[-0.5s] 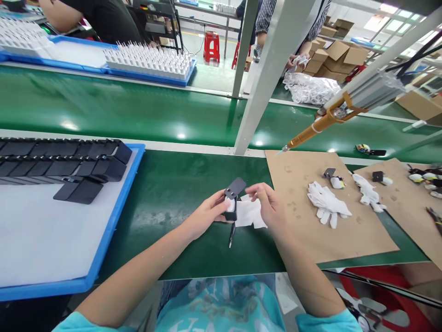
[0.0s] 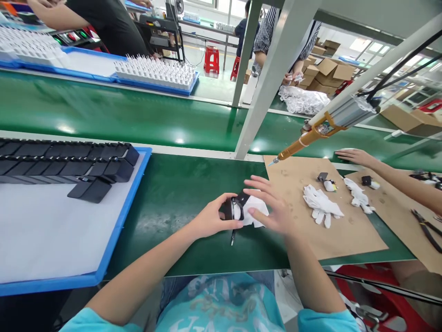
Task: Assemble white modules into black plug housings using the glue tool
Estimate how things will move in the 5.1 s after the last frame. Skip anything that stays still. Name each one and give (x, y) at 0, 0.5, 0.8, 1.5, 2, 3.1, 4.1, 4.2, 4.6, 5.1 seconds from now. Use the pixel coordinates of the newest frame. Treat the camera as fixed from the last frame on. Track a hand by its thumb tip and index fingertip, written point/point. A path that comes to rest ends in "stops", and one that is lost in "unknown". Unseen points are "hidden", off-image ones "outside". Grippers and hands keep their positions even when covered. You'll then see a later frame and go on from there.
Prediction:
black plug housing with white module: (233, 209) (231, 210) (232, 210) (232, 211) (232, 216) (232, 219) (230, 222) (230, 222) (227, 206) (220, 206)
left hand: (242, 225)/(239, 198) (244, 225)/(239, 199) (244, 225)/(239, 199) (244, 228)/(239, 201) (245, 237)/(239, 203) (245, 245)/(239, 210) (242, 253)/(238, 214) (241, 248)/(238, 214) (226, 202)/(232, 198) (209, 186)/(216, 170)
right hand: (250, 206)/(246, 188) (250, 208)/(241, 200) (249, 197)/(244, 195) (249, 207)/(241, 202) (239, 210)/(236, 207) (235, 211)/(236, 206) (234, 214)/(232, 214) (234, 215)/(232, 215) (232, 212)/(232, 200) (224, 213)/(219, 204)

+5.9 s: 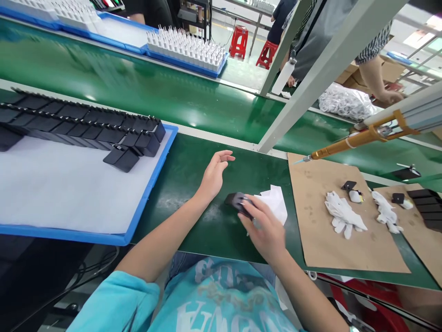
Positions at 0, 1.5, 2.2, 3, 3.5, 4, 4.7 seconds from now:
black plug housing with white module: (238, 202) (250, 188) (238, 183) (237, 191) (236, 192) (232, 189) (231, 190)
hanging orange glue dispenser: (366, 136) (366, 136) (366, 136) (358, 164) (358, 171) (351, 165) (352, 163)
left hand: (225, 162)/(233, 153) (257, 200)/(253, 176) (245, 192)/(246, 178) (237, 184)/(237, 175) (237, 190)/(238, 184) (237, 197)/(236, 184) (236, 198)/(234, 189)
right hand: (238, 217)/(233, 204) (264, 194)/(258, 186) (343, 151)/(376, 140) (326, 168)/(315, 151) (320, 179)/(308, 158) (314, 176)/(303, 157) (317, 176)/(302, 163)

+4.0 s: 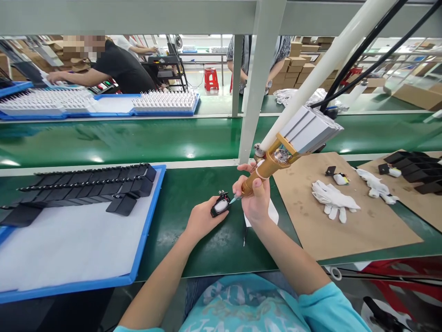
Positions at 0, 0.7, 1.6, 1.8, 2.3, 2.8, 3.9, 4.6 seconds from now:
black plug housing with white module: (220, 206) (219, 207) (223, 206) (223, 205) (215, 202) (216, 203) (214, 202) (206, 207)
hanging orange glue dispenser: (271, 163) (267, 162) (257, 164) (259, 163) (271, 162) (281, 162) stops
left hand: (226, 212)/(223, 201) (224, 213)/(222, 205) (228, 210)/(225, 199) (227, 209)/(224, 196) (215, 196)/(218, 189) (221, 201)/(221, 198) (218, 194)/(216, 189) (200, 194)/(210, 189)
right hand: (255, 178)/(253, 165) (256, 177)/(251, 169) (246, 181)/(239, 174) (249, 179)/(242, 167) (269, 177)/(255, 167) (276, 179)/(263, 169) (276, 177)/(266, 167) (276, 176)/(266, 164)

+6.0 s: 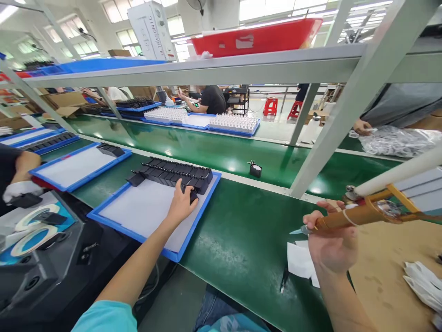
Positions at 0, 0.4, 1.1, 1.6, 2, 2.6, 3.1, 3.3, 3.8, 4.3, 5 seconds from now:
black plug housing with white module: (189, 193) (151, 181) (147, 183) stops
black plug housing with white module: (256, 170) (256, 170) (256, 170) (243, 169) (263, 234) (263, 237) stops
hanging orange glue dispenser: (369, 212) (340, 216) (356, 195) (393, 200) (398, 220) (403, 220) (400, 218) (395, 213) (390, 212) (365, 208) (354, 208)
left hand: (197, 198)/(194, 189) (160, 184)/(155, 175) (211, 165)/(204, 150) (247, 179)/(241, 162) (264, 254)/(275, 225) (261, 249)/(269, 223) (266, 248)/(266, 235) (266, 247)/(266, 232) (266, 248)/(267, 233) (267, 248)/(267, 233) (264, 244)/(265, 231)
right hand: (353, 226)/(340, 204) (350, 219)/(338, 202) (350, 223)/(336, 201) (348, 224)/(337, 209) (342, 228)/(333, 212) (337, 226)/(324, 211) (332, 232)/(320, 210) (332, 232)/(321, 211) (331, 231)/(321, 215) (316, 227)/(308, 210) (335, 233)/(312, 212)

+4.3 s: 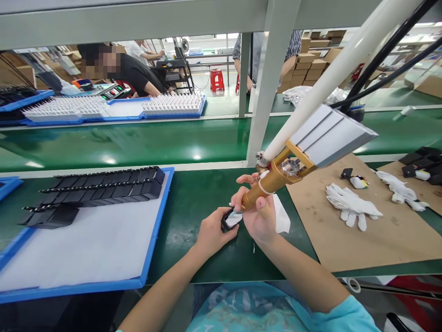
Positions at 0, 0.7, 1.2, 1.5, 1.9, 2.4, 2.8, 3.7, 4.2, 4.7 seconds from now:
black plug housing with white module: (231, 219) (226, 219) (229, 214) (230, 210) (227, 208) (224, 205) (225, 205) (231, 208) stops
hanging orange glue dispenser: (278, 175) (282, 175) (308, 164) (319, 150) (324, 123) stops
black tweezers: (253, 246) (253, 246) (253, 246) (253, 246) (253, 246) (240, 239) (262, 219) (261, 216) (264, 212) (264, 210)
left hand: (234, 225)/(231, 212) (231, 223)/(229, 211) (228, 221)/(230, 206) (226, 218)/(229, 205) (224, 217)/(227, 204) (225, 216)/(225, 201) (227, 217)/(226, 201) (228, 218)/(232, 206) (227, 219)/(232, 205) (230, 222)/(233, 207)
right hand: (259, 198)/(253, 181) (274, 197)/(257, 182) (290, 186)/(286, 171) (285, 173)/(296, 163) (280, 180)/(287, 171) (247, 235)/(245, 239) (258, 200)/(260, 192) (244, 220)/(240, 222) (247, 216)/(242, 217) (250, 214)/(245, 217)

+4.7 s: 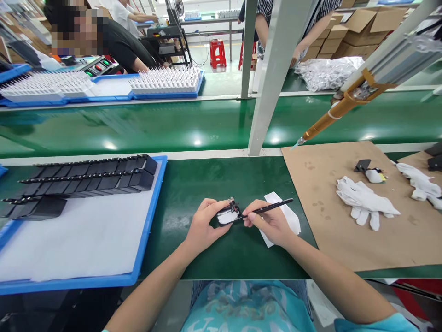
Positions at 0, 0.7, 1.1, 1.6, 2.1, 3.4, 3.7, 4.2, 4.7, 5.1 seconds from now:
black plug housing with white module: (227, 215) (227, 216) (225, 213) (220, 203) (221, 204) hidden (225, 207) (234, 214) (235, 217) (231, 210)
black tweezers: (267, 208) (270, 215) (268, 208) (262, 203) (256, 205) (256, 206) (257, 205) (253, 206) (252, 208) (256, 199)
left hand: (228, 219)/(231, 203) (228, 220)/(231, 204) (228, 219)/(228, 202) (226, 203)/(227, 190) (227, 200)/(231, 192) (233, 212)/(230, 204) (232, 208)/(229, 200) (233, 192)/(243, 196) (229, 196)/(239, 198) (223, 191)/(231, 191)
right hand: (250, 214)/(244, 216) (251, 220)/(245, 221) (255, 210)/(249, 208) (253, 200)/(245, 195) (250, 202)/(242, 197) (250, 202)/(241, 197) (251, 201)/(243, 195) (252, 201)/(240, 196) (251, 202)/(239, 198) (260, 198)/(249, 199)

